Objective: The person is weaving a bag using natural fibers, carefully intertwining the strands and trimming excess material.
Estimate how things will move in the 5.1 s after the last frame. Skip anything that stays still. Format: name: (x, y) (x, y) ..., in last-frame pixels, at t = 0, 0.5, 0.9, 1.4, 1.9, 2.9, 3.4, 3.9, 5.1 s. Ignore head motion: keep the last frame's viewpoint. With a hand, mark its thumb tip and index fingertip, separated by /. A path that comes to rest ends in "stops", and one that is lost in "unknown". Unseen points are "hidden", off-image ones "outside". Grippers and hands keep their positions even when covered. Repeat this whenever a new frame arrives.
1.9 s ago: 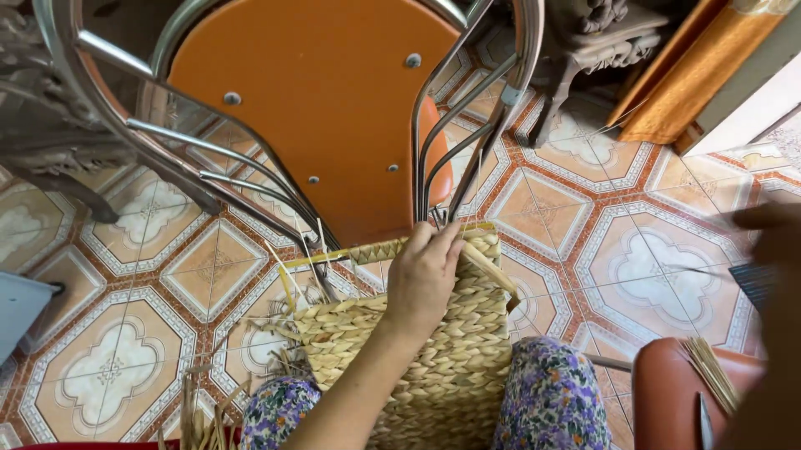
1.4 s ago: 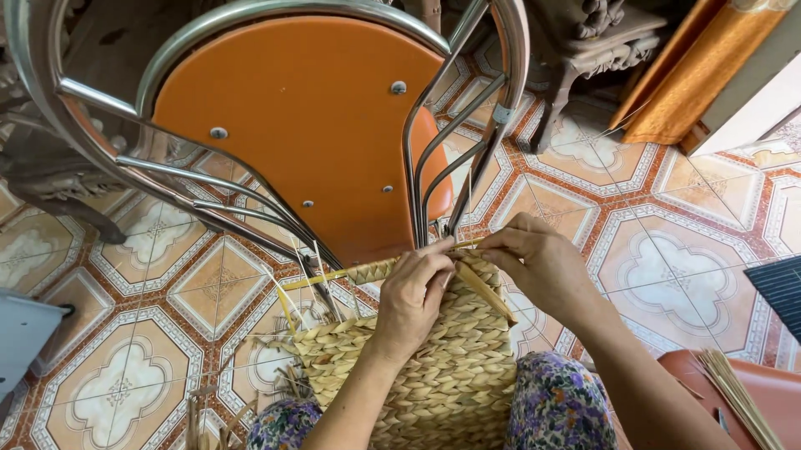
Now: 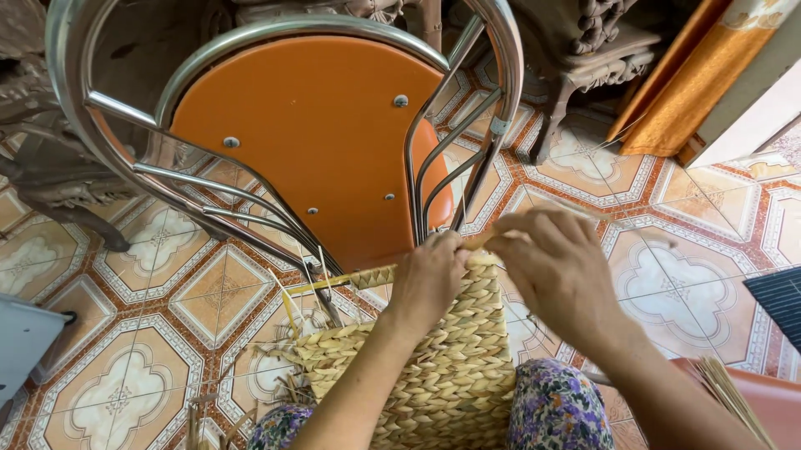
left hand: (469, 256)/(464, 254) (461, 248)/(457, 250) (476, 258)/(483, 248) (456, 262)/(453, 246) (489, 261)/(485, 247) (472, 276)/(471, 264) (480, 278)/(477, 266) (463, 265)/(458, 244) (478, 258)/(470, 261)
right hand: (496, 257)/(495, 249) (485, 252)/(476, 250) (517, 263)/(517, 248) (511, 274)/(513, 264) (525, 258)/(522, 250) (476, 255)/(482, 241) (473, 254)/(461, 251) (545, 215)/(534, 213) (567, 278)/(567, 268)

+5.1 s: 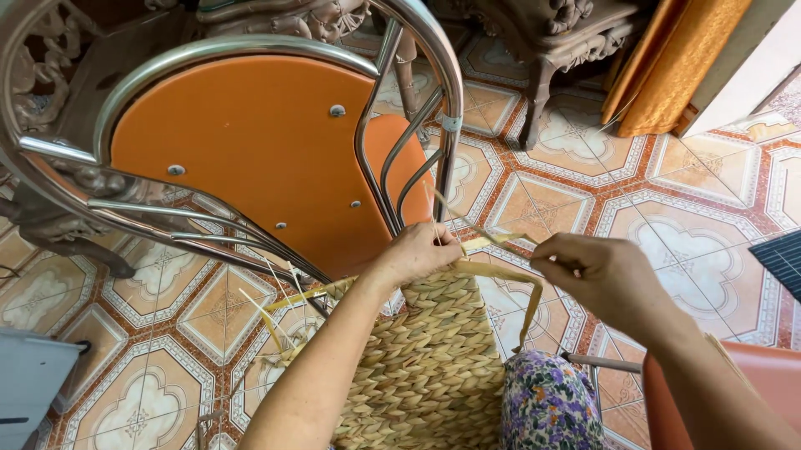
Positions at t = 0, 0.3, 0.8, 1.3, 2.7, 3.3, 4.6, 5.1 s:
left hand: (457, 252)/(451, 256) (453, 253)/(450, 257) (450, 253)/(449, 256) (441, 242)/(457, 231) (445, 251)/(460, 244) (441, 246)/(451, 244) (405, 260)/(424, 246) (390, 269)/(394, 282)
right hand: (543, 263)/(542, 253) (568, 288)/(574, 289) (581, 303)/(583, 306) (583, 298)/(585, 298) (587, 278)/(594, 286) (489, 209)/(480, 206) (470, 238)/(469, 241) (471, 239)/(468, 250)

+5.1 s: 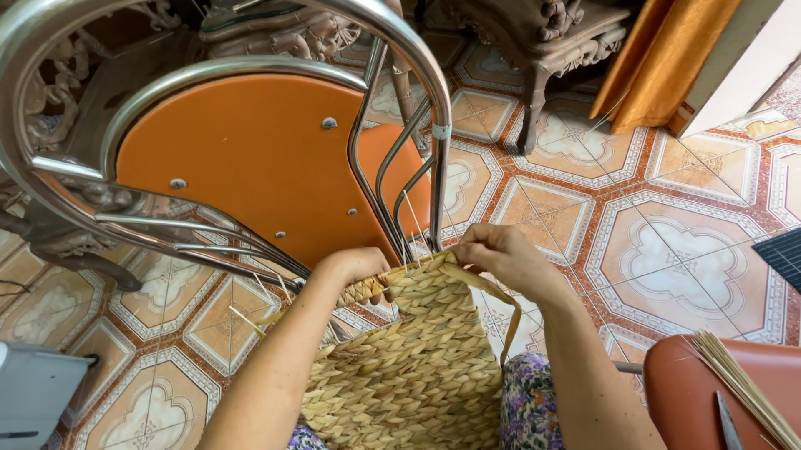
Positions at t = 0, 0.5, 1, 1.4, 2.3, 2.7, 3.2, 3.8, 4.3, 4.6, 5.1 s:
left hand: (388, 281)/(393, 295) (392, 281)/(392, 298) (363, 253)/(365, 248) (421, 281)/(430, 249) (421, 282)/(435, 260) (420, 278)/(435, 260) (422, 279)/(437, 258) (434, 255)/(409, 244) (439, 264)/(442, 253) stops
right hand: (464, 251)/(462, 261) (470, 251)/(463, 247) (447, 251)/(431, 250) (446, 238)/(433, 235) (453, 228)/(450, 228) (441, 233)/(436, 235) (452, 231)/(438, 243) (448, 242)/(443, 248) (462, 242)/(462, 232) (444, 260)/(447, 252) (456, 255)/(452, 238)

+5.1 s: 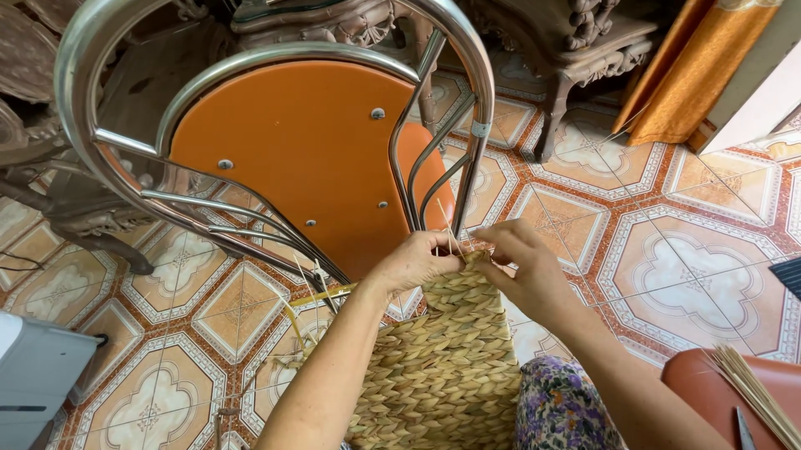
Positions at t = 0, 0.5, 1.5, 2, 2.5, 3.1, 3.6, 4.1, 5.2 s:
left hand: (461, 268)/(465, 260) (460, 270)/(456, 243) (470, 275)/(459, 261) (463, 261)/(458, 255) (465, 259)/(457, 260) (446, 244)/(461, 252) (457, 258)/(468, 255) (399, 262)/(409, 255) (427, 264)/(433, 269)
right hand: (483, 259)/(480, 242) (481, 256)/(478, 248) (572, 206)/(562, 213) (596, 237)/(585, 233) (480, 267)/(482, 257) (476, 295)/(469, 259) (474, 275)/(479, 267) (484, 275)/(482, 247) (461, 247)/(458, 240)

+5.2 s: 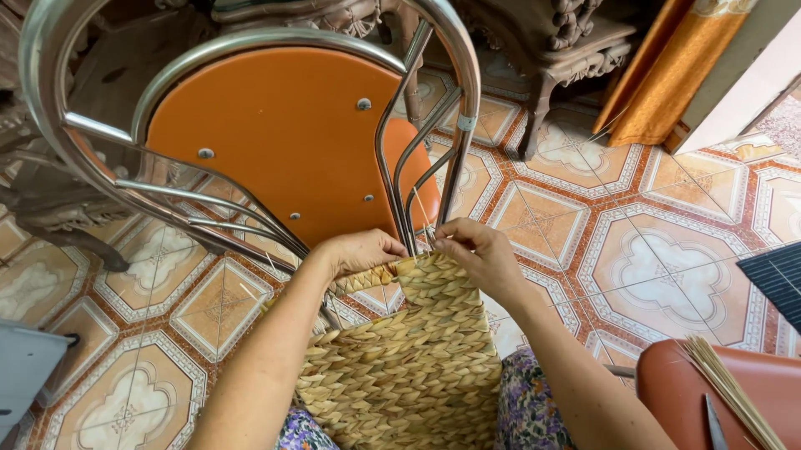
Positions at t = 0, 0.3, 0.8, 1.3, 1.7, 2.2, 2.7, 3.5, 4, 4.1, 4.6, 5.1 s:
woven fiber bag: (398, 352) (399, 361) (391, 371) (379, 390) (356, 389) (359, 382) (359, 386) (385, 371) (391, 366) (392, 366) (391, 368) (387, 375)
black-handled scissors: (716, 429) (716, 429) (714, 445) (788, 440) (513, 292) (426, 260) (446, 234) (390, 336) (399, 329) (400, 327) (395, 321) (405, 352)
left hand: (409, 265)/(414, 270) (395, 243)/(397, 236) (299, 305)/(299, 295) (307, 321)/(308, 311) (310, 333)/(311, 322) (320, 331)/(323, 319) (318, 332)/(320, 321) (409, 250)/(412, 242) (422, 254)/(417, 256) (425, 252)/(414, 256) (423, 248)/(417, 254) (431, 240)/(429, 236)
right hand: (440, 247)/(437, 241) (479, 244)/(474, 234) outside outside (561, 313)/(556, 254) (494, 270)/(485, 227) (508, 246)/(509, 207) (456, 300)/(433, 277) (455, 300)/(432, 276) (455, 300)/(433, 275) (452, 294)/(428, 266) (464, 310)/(445, 283)

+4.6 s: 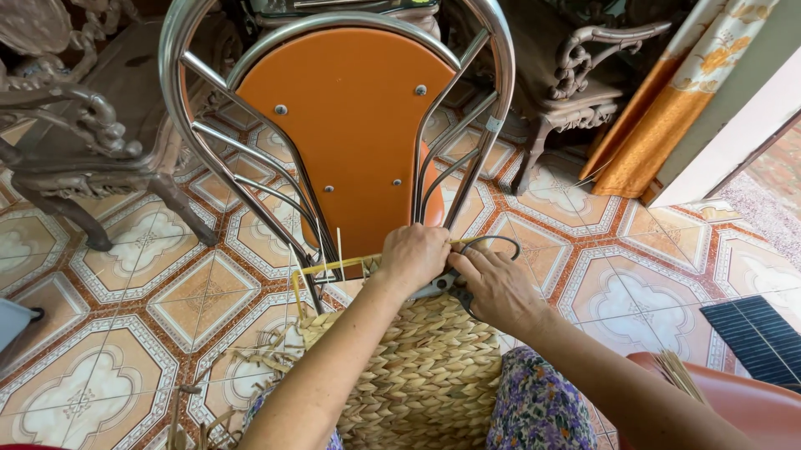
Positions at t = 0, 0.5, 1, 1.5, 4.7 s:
woven fiber bag: (408, 347) (405, 352) (404, 355) (403, 358) (427, 351)
black-handled scissors: (447, 281) (458, 300) (444, 285) (470, 299) (492, 359)
left hand: (448, 244)/(441, 249) (457, 236)/(453, 235) (454, 239)/(451, 239) (474, 234)/(459, 237) outside
right hand: (471, 286)/(454, 258) (481, 300)/(471, 271) (471, 297)/(459, 264) (484, 312)/(485, 267) (456, 359)/(473, 331)

